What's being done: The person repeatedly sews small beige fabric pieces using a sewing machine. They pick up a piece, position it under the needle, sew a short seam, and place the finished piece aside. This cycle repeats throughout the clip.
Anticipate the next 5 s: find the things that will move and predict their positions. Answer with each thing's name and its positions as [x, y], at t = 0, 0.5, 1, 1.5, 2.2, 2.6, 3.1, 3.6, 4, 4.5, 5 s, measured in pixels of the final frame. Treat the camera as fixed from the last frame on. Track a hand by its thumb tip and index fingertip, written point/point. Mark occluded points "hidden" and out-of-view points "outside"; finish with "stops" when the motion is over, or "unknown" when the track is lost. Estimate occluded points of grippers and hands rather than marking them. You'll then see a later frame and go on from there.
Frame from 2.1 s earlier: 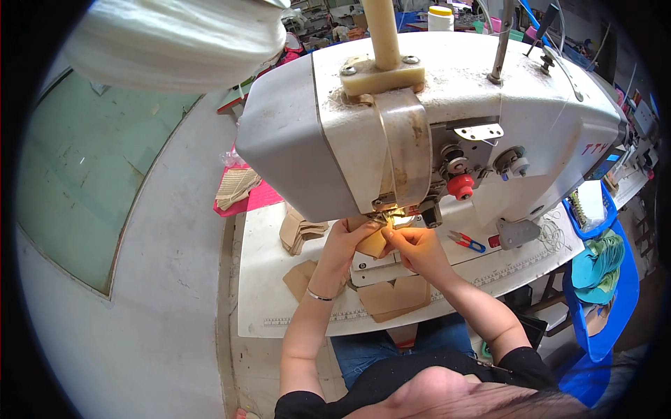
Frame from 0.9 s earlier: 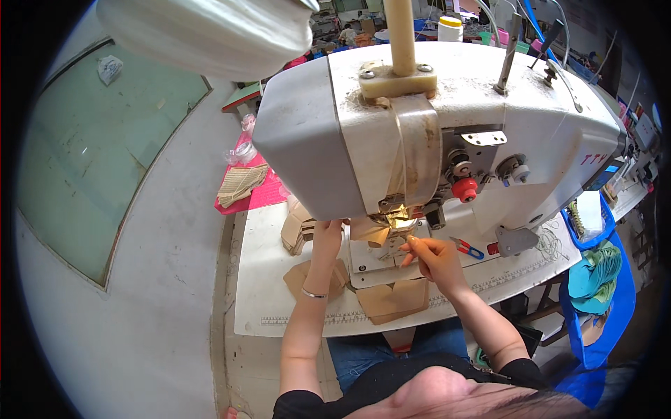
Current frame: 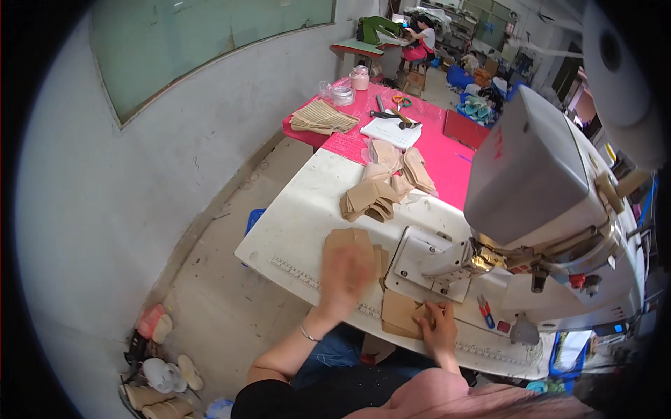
beige fabric piece: [402, 312] [408, 322] [421, 312] [425, 313] [437, 263] [434, 261] [434, 260] [441, 254] [432, 247] [354, 246] [333, 244]
left hand: [371, 274]/[366, 251] [406, 318]/[410, 303] [429, 314]/[431, 299] [428, 302]/[430, 288] [452, 253]/[449, 246] [447, 247]/[447, 239] [448, 245]/[448, 239] [444, 233]/[447, 230] [424, 216]/[428, 222] [354, 239]/[354, 220] [379, 255]/[374, 222]
right hand: [421, 320]/[429, 306] [426, 322]/[434, 304] [441, 311]/[435, 306] [448, 314]/[438, 313] [463, 268]/[444, 287] [465, 263]/[444, 283] [461, 265]/[440, 282] [464, 265]/[445, 280] [451, 302]/[440, 299] [424, 324]/[431, 311] [430, 321]/[432, 310]

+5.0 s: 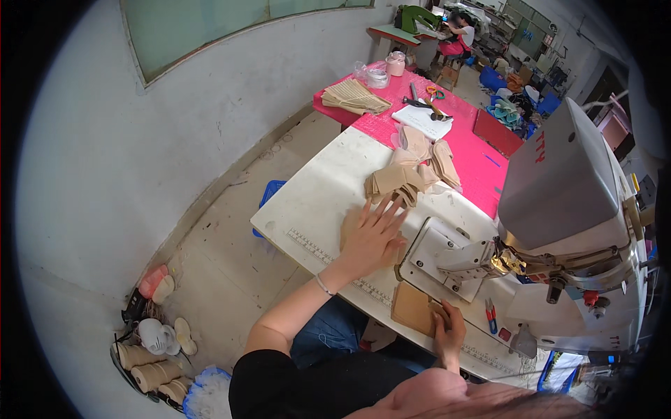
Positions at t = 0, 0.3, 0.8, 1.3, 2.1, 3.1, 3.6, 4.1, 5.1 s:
beige fabric piece: [356, 223] [376, 226] [376, 226] [376, 226] [376, 226] [376, 226] [376, 226] [376, 226] hidden
beige fabric piece: [414, 308] [436, 311] [441, 311] [448, 307] [440, 306] [458, 259] [458, 258] [461, 251] [372, 226]
left hand: [400, 242]/[401, 208] [427, 296]/[443, 261] [437, 301]/[444, 289] [441, 305]/[442, 300] [454, 299]/[450, 295] [468, 246]/[468, 237] [467, 246]/[468, 236] [466, 231]/[470, 228] [370, 220]/[367, 195]
right hand: [437, 317]/[441, 306] [454, 320]/[453, 312] [467, 316]/[471, 304] [457, 321]/[455, 311] [461, 317]/[456, 312] [480, 270]/[460, 278] [479, 269]/[459, 277] [482, 265]/[463, 271] [432, 320]/[441, 307]

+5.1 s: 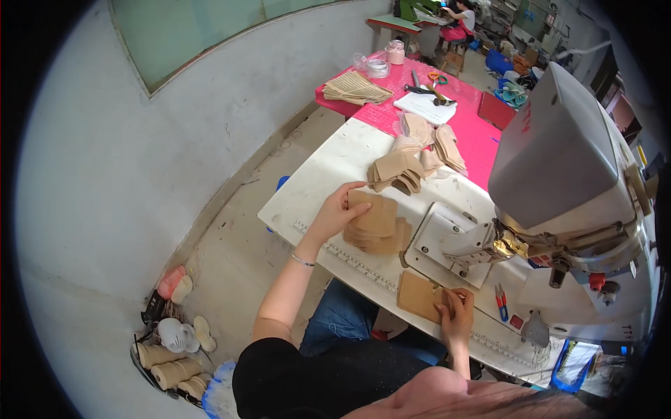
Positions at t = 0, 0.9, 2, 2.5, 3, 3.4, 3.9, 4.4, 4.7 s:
beige fabric piece: [418, 295] [429, 300] [439, 297] [449, 277] [461, 240] [458, 239] [457, 240] [463, 229] [457, 224]
left hand: [371, 207]/[367, 183] [420, 289]/[433, 279] [444, 283]/[452, 274] [464, 268]/[462, 263] [478, 228]/[480, 221] [474, 221]/[477, 215] [472, 223]/[478, 211] [472, 207]/[475, 205] [456, 191]/[457, 194]
right hand: [440, 307]/[449, 293] [448, 306]/[455, 288] [457, 299]/[454, 295] [469, 280]/[460, 284] [489, 249]/[469, 263] [487, 250]/[466, 262] [483, 252]/[464, 263] [486, 252]/[469, 253] [478, 277]/[466, 276]

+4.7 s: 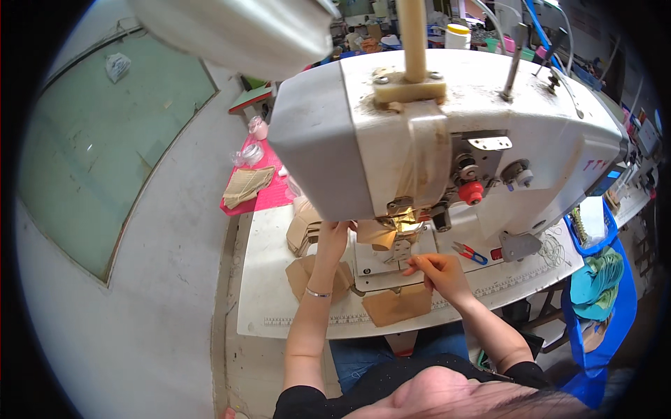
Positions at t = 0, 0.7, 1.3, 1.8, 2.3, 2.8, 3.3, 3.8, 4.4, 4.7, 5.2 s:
beige fabric piece: [375, 233] [305, 275] stops
beige fabric piece: [397, 305] [397, 305] [397, 305] [402, 303] [399, 297] [397, 286] [380, 247] [378, 247] [377, 247] [377, 239] [393, 232]
left hand: [349, 213]/[355, 213] [293, 272]/[275, 260] [379, 297]/[361, 272] [389, 296]/[386, 290] [396, 286]/[397, 275] [397, 275]/[395, 267] [382, 233]/[381, 228] [379, 232]/[380, 229] [380, 238]/[382, 234] [378, 224]/[379, 221] [376, 218]/[369, 204]
right hand: [417, 260]/[408, 266] [421, 299]/[421, 285] [422, 298]/[415, 283] [427, 282]/[425, 276] [416, 286]/[413, 284] [417, 280]/[415, 277] [398, 241]/[398, 261] [395, 243]/[391, 261] [394, 244]/[388, 259] [396, 238]/[390, 255] [418, 288]/[416, 280]

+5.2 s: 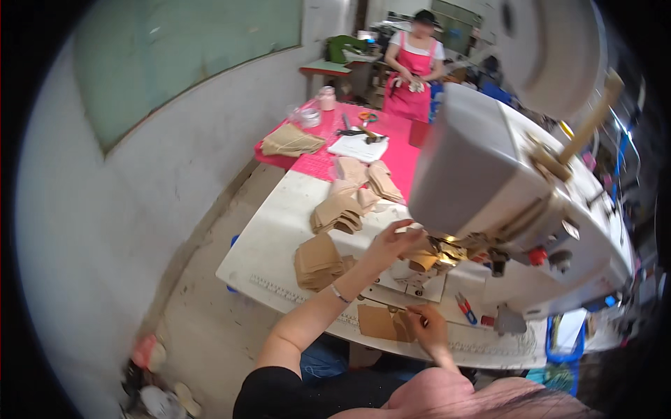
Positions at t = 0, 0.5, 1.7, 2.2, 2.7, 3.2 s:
beige fabric piece: [421, 257] [318, 245] [319, 248] [310, 254] [321, 250] [321, 250]
beige fabric piece: [383, 322] [383, 322] [383, 322] [383, 322] [388, 319] [403, 311]
left hand: [414, 237]/[410, 222] [322, 247]/[312, 218] [306, 248]/[296, 230] [346, 253]/[343, 247] [384, 309]/[387, 274] [402, 313]/[405, 303]

